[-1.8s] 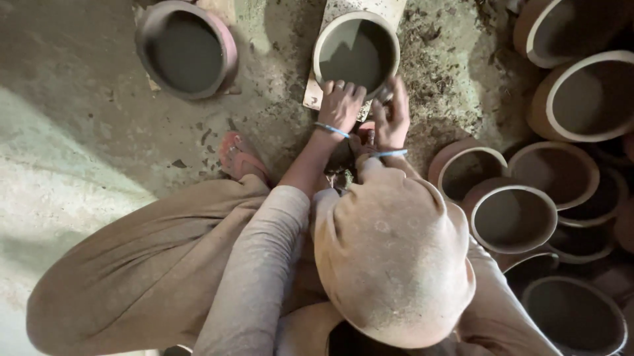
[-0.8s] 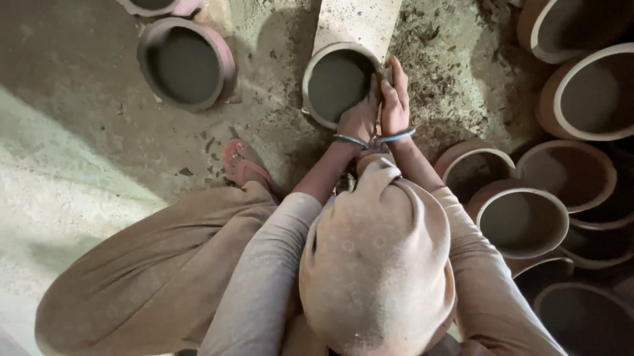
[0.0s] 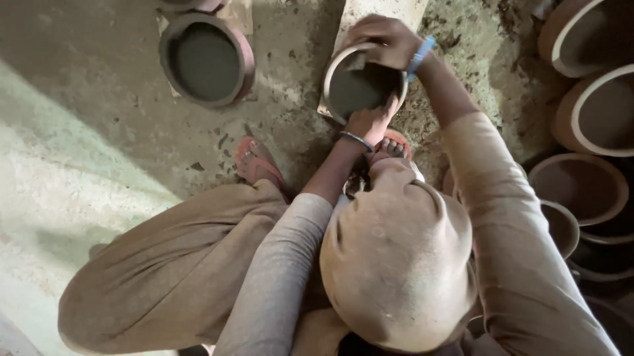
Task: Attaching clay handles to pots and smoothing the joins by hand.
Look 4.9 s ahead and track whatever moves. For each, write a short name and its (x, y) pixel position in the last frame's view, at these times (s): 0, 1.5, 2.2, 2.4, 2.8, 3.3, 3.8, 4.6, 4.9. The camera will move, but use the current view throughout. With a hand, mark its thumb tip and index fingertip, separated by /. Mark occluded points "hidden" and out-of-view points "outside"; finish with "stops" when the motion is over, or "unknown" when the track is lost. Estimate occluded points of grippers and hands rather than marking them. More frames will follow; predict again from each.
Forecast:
shallow clay pot: (365, 84) outside outside (320, 341) outside outside outside outside outside
small ring-shaped scraping tool: (359, 59) outside outside outside outside outside outside outside outside
left hand: (386, 121)/(395, 97) outside/(378, 319) (352, 339)/outside (363, 312)/(382, 304) (373, 346)/(361, 334) outside outside outside outside
right hand: (359, 56)/(350, 43) outside outside outside outside outside outside outside outside

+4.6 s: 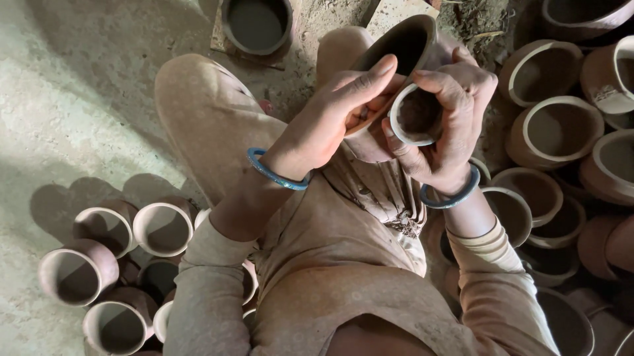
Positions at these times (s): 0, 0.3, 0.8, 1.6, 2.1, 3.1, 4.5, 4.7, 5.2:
small ring-shaped scraping tool: (417, 114) (414, 114) (414, 113) (422, 102) (415, 115) (457, 89) (434, 105) (437, 107) (488, 115)
left hand: (381, 64)/(424, 87) (400, 89)/(417, 90) (392, 85)/(394, 109) (398, 78)/(410, 104) (377, 64)/(403, 85) (407, 134)/(421, 85) (419, 156)/(412, 109) (421, 150)/(415, 115) (376, 88)/(376, 97)
right hand: (385, 126)/(420, 79) (388, 133)/(416, 77) (381, 126)/(411, 78) (391, 110)/(422, 63) (388, 131)/(419, 84) (424, 110)/(460, 57) (406, 131)/(435, 69) (410, 136)/(436, 68) (457, 127)/(484, 76)

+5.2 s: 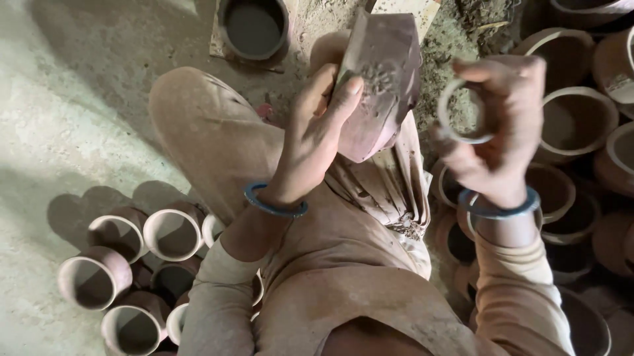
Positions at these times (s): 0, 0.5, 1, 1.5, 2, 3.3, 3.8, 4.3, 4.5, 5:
shallow clay pot: (378, 83) (364, 77) (347, 76) (360, 54) (366, 89) (374, 100) (382, 84) (367, 69) (360, 75) (362, 74)
small ring-shaped scraping tool: (467, 111) (397, 116) (439, 121) (374, 129) (392, 15) (406, 32) (453, 39) (384, 129) (416, 93) (394, 114)
left hand: (355, 88)/(358, 97) (340, 86)/(340, 99) (309, 66)/(321, 75) (342, 77)/(352, 73) (354, 120)/(357, 113) (368, 146)/(362, 138) (369, 68)/(373, 78) (361, 92)/(338, 57) (380, 118)/(362, 65) (399, 161)/(381, 93)
right hand: (436, 124)/(461, 71) (369, 138)/(396, 77) (402, 132)/(424, 83) (347, 122)/(358, 103) (387, 17)/(384, 24) (424, 35)/(405, 12) (492, 47)/outside (368, 141)/(403, 89) (410, 111)/(470, 14) (366, 143)/(391, 80)

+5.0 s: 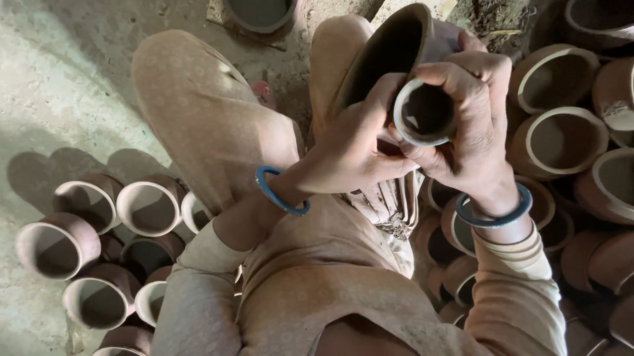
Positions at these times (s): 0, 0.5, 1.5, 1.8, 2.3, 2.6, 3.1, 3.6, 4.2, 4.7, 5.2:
shallow clay pot: (396, 64) (405, 75) (407, 72) (398, 73) (386, 77) (383, 67) (385, 93) (418, 71) (420, 47) (411, 56) (409, 58)
small ring-shaped scraping tool: (426, 111) (483, 140) (477, 149) (436, 129) (470, 45) (418, 150) (443, 36) (490, 3) (393, 147) (474, 46) (462, 82)
left hand: (417, 161)/(413, 87) (415, 155)/(404, 76) (410, 156)/(406, 80) (400, 155)/(404, 91) (411, 153)/(413, 105) (394, 153)/(381, 79) (393, 164)/(399, 133) (432, 147)/(416, 107) (405, 10)/(416, 24) (426, 61)/(436, 66) (394, 72)/(407, 68)
right hand: (391, 138)/(428, 74) (451, 162)/(488, 106) (436, 155)/(487, 109) (400, 136)/(452, 94) (441, 63)/(455, 12) (389, 153)/(434, 115) (442, 44)/(433, 19) (451, 52)/outside (377, 130)/(413, 118) (442, 57)/(479, 5) (423, 94)/(487, 44)

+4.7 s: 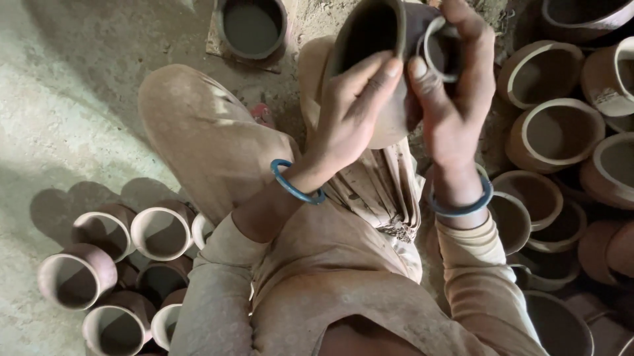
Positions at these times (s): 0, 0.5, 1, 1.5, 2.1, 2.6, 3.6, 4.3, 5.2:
small ring-shaped scraping tool: (443, 49) (433, 83) (427, 94) (397, 111) (409, 114) (410, 111) (402, 120) (405, 109) (379, 132)
left hand: (394, 67)/(408, 71) (369, 80)/(384, 75) (372, 96)/(388, 93) (376, 88)/(401, 96) (356, 60)/(411, 85) (388, 89)/(399, 102) (389, 103)/(408, 57) (380, 76)/(402, 64) (348, 43)/(346, 70)
right hand: (413, 63)/(443, 12) (399, 97)/(451, 47) (405, 101)/(438, 46) (361, 123)/(386, 75) (379, 127)/(411, 81) (387, 145)/(401, 91) (381, 134)/(401, 96) (384, 115)/(414, 75) (364, 130)/(402, 88)

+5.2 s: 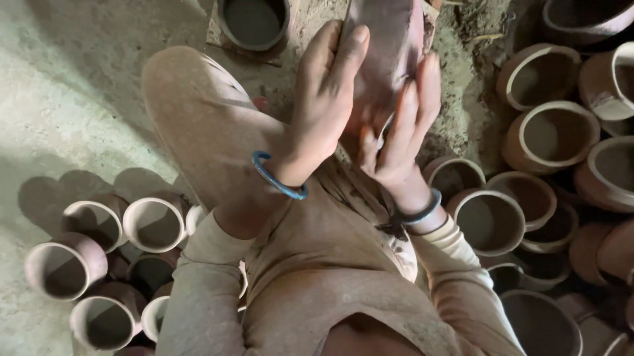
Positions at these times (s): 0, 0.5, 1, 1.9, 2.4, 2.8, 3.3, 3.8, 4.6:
shallow clay pot: (384, 59) (388, 82) (394, 58) (385, 58) (378, 64) (397, 81) (393, 61) (387, 56) (399, 61)
small ring-shaped scraping tool: (386, 129) (431, 7) (391, 134) (388, 117) (401, 117) (418, 102) (451, 76) (398, 100) (422, 105)
left hand: (359, 35)/(354, 64) (376, 90)/(376, 87) (375, 63)/(363, 47) (358, 31)/(348, 54) (356, 29)/(354, 55) (363, 79)/(368, 81) (394, 126)/(381, 57) (399, 133)/(394, 68) (405, 138)/(397, 70)
right hand: (370, 126)/(413, 83) (424, 9)/(411, 14) (369, 131)/(375, 120) (353, 136)/(390, 84) (376, 137)/(402, 89) (453, 74)/(426, 53) (432, 82)/(463, 27) (371, 129)/(402, 59) (391, 124)/(432, 69)

